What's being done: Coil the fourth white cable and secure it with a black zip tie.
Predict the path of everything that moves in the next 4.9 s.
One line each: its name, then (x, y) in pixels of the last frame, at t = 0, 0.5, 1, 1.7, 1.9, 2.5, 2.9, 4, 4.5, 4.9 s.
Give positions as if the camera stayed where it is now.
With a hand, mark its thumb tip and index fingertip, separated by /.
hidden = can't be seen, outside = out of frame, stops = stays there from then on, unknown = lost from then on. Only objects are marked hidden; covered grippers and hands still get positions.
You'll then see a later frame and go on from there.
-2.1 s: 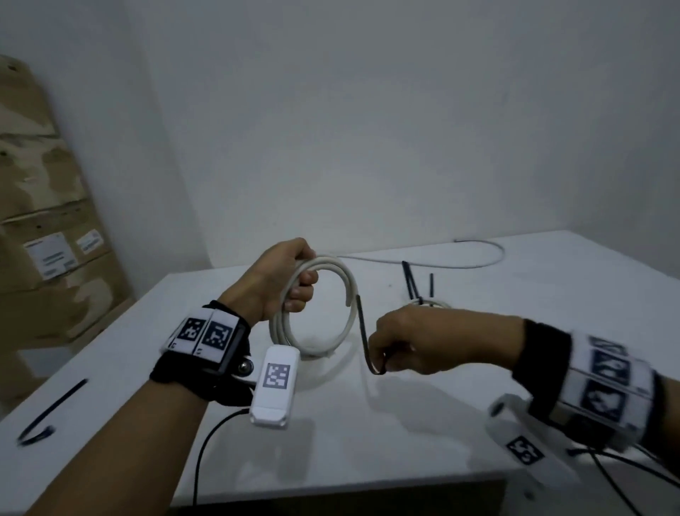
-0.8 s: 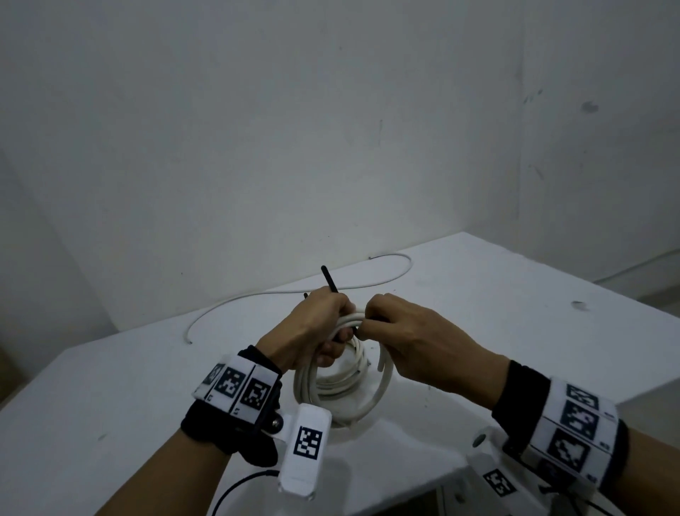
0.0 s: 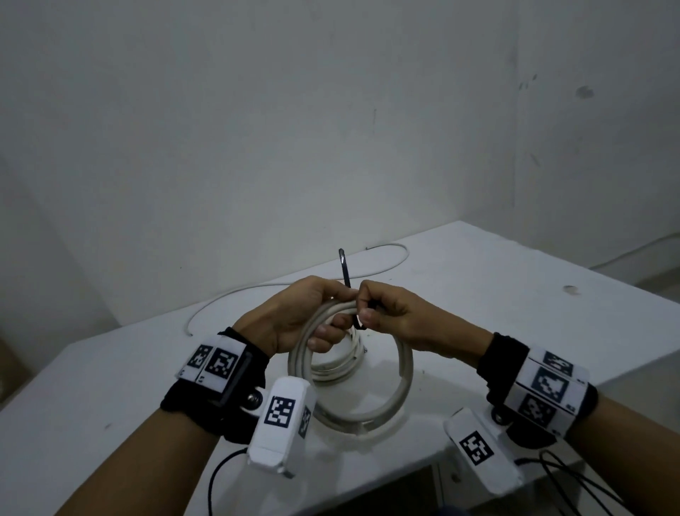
thick white cable coil: (351, 367) (348, 366) (335, 380) (334, 349) (334, 349) (340, 358) (348, 373) (357, 392) (365, 390) (350, 400)
black zip tie: (347, 281) (327, 282) (325, 295) (358, 281) (358, 280) (366, 293) (371, 310) (382, 288) (360, 282) (326, 291)
left hand: (357, 294)/(349, 316) (343, 291)/(339, 300) (340, 302)/(333, 308) (341, 278)/(337, 290) (343, 278)/(340, 290) (350, 289)/(349, 298) (365, 301)/(356, 308) (379, 316)/(387, 323) (376, 302)/(385, 315) (342, 289)/(347, 307)
right hand: (356, 312)/(364, 318) (351, 312)/(360, 318) (349, 349)/(342, 341) (358, 281)/(363, 271) (361, 279)/(360, 265) (367, 289)/(362, 281) (368, 285)/(372, 292) (359, 299)/(364, 308) (354, 274)/(358, 284) (345, 318)/(348, 319)

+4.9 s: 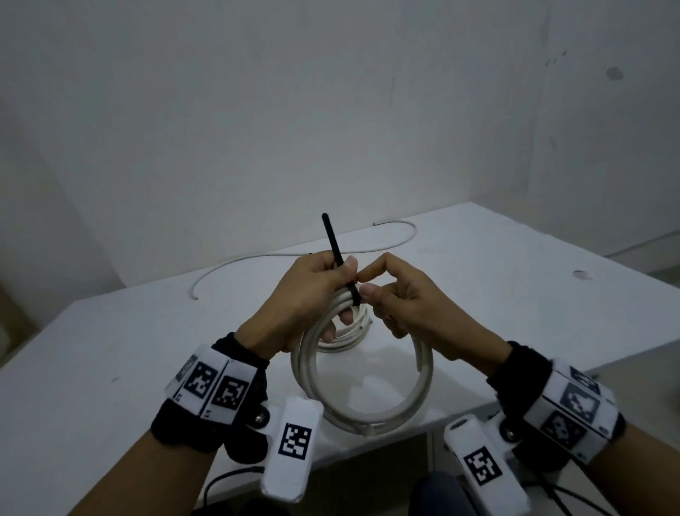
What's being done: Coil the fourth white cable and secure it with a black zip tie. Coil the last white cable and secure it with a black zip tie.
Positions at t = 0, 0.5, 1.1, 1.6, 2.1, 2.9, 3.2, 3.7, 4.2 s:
thick white cable coil: (362, 363) (352, 366) (336, 360) (343, 336) (419, 289) (422, 305) (420, 304) (408, 306) (408, 306)
black zip tie: (339, 259) (314, 260) (298, 262) (290, 265) (371, 259) (376, 277) stops
short white cable: (302, 254) (302, 254) (302, 254) (302, 254) (302, 254) (302, 254) (302, 254) (302, 254) (325, 251)
left hand: (358, 255)/(362, 274) (334, 256)/(340, 282) (310, 255)/(316, 277) (302, 257)/(308, 277) (385, 266)/(369, 265) (391, 319)/(396, 318) (391, 315)/(401, 301) (338, 243)/(337, 237) (313, 244)/(310, 237)
right hand: (360, 285)/(362, 286) (351, 282)/(367, 295) (347, 286)/(329, 276) (375, 305)/(362, 273) (440, 268)/(428, 264) (436, 295)/(437, 278) (433, 288)/(440, 269) (381, 242)/(385, 237) (381, 256)/(387, 252)

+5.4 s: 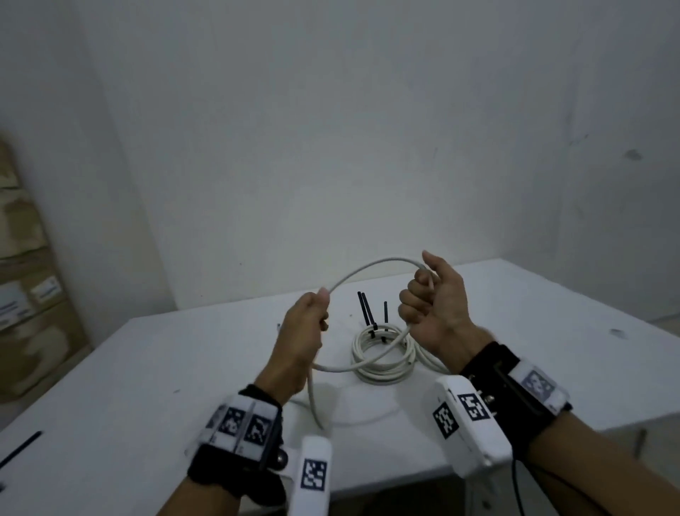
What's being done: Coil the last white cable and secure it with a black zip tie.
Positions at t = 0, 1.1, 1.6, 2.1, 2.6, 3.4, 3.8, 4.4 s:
short white cable: (370, 317) (352, 341) (357, 332) (354, 326) (357, 314) (324, 280) (314, 306) (325, 316)
left hand: (324, 288)/(327, 311) (333, 293)/(329, 302) (324, 291)/(322, 304) (320, 299)/(335, 303) (328, 276)/(336, 280) (286, 253)/(292, 256) (270, 275)/(273, 277) (286, 286)/(292, 288)
right hand: (419, 253)/(430, 281) (366, 293)/(366, 275) (366, 295)/(366, 309) (374, 289)/(373, 303) (369, 277)/(365, 292) (335, 345)/(324, 361) (357, 295)/(354, 290) (356, 288)/(346, 276)

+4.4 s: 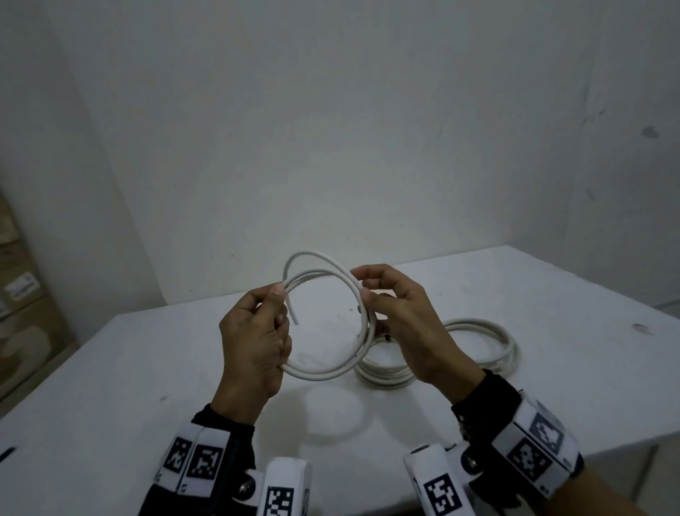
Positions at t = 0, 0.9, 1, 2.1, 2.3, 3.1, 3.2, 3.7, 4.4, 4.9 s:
short white cable: (325, 319) (337, 337) (340, 336) (345, 339) (349, 346) (352, 368) (352, 367) (305, 309) (319, 338) (330, 356)
left hand: (280, 287)/(286, 290) (296, 291)/(305, 294) (300, 289)/(310, 292) (333, 329)/(329, 316) (323, 327)/(319, 298) (346, 305)/(346, 323) (347, 296)/(345, 321) (260, 279)/(263, 294) (276, 309)/(284, 318) (292, 313)/(306, 323)
right hand: (361, 289)/(349, 277) (359, 293)/(343, 278) (360, 288)/(343, 279) (352, 287)/(349, 288) (350, 298)/(347, 297) (342, 304)/(338, 306) (338, 304)/(344, 303) (361, 348)/(374, 358) (349, 344)/(333, 336) (363, 321)/(352, 310)

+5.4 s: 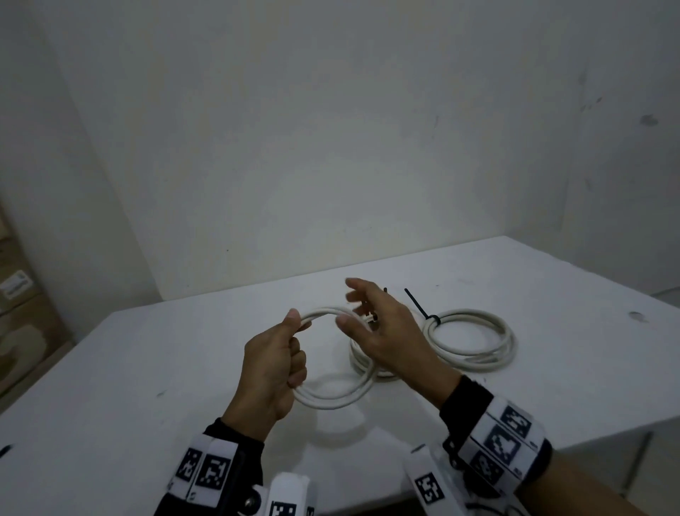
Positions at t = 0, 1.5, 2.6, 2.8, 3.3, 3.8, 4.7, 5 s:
short white cable: (331, 357) (345, 369) (342, 390) (334, 381) (212, 390) outside (53, 468) (258, 378)
black zip tie: (5, 451) (5, 451) (5, 451) (5, 451) (5, 451) (5, 451) (73, 413) (190, 429)
left hand: (293, 310)/(310, 323) (315, 315)/(326, 325) (344, 325)/(323, 337) (326, 323)/(316, 328) (169, 346)/(161, 370) outside (21, 403)/(2, 429) (239, 321)/(225, 338)
right hand: (337, 316)/(344, 283) (345, 311)/(338, 323) (339, 338)/(344, 344) (335, 323)/(344, 340) (236, 333)/(236, 356) (49, 456)/(31, 459) (154, 403)/(143, 400) (282, 406)/(268, 418)

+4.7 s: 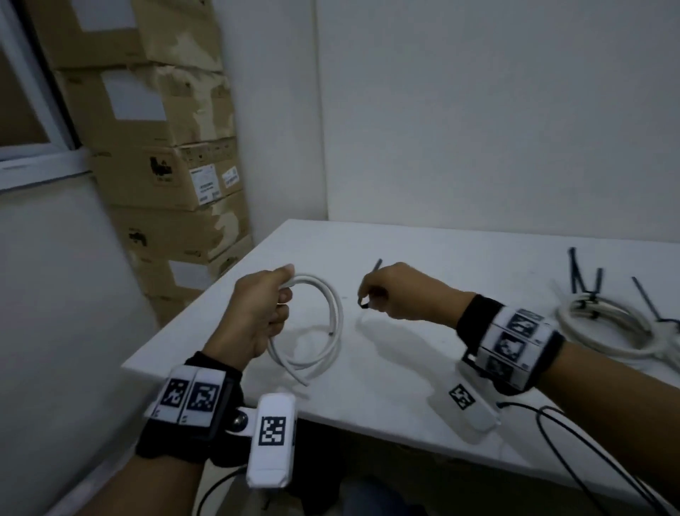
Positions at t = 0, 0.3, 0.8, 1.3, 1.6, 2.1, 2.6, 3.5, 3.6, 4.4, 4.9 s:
short white cable: (303, 325) (482, 316) (663, 348) outside outside outside outside outside outside outside outside
black zip tie: (369, 285) (480, 341) (640, 316) outside outside outside outside outside outside outside (641, 245)
left hand: (286, 265)/(278, 281) (471, 253)/(460, 266) (666, 276)/(667, 296) outside outside outside outside outside outside outside outside/(665, 285)
right hand: (367, 303)/(355, 298) (534, 352)/(515, 358) outside outside outside outside outside outside outside outside outside

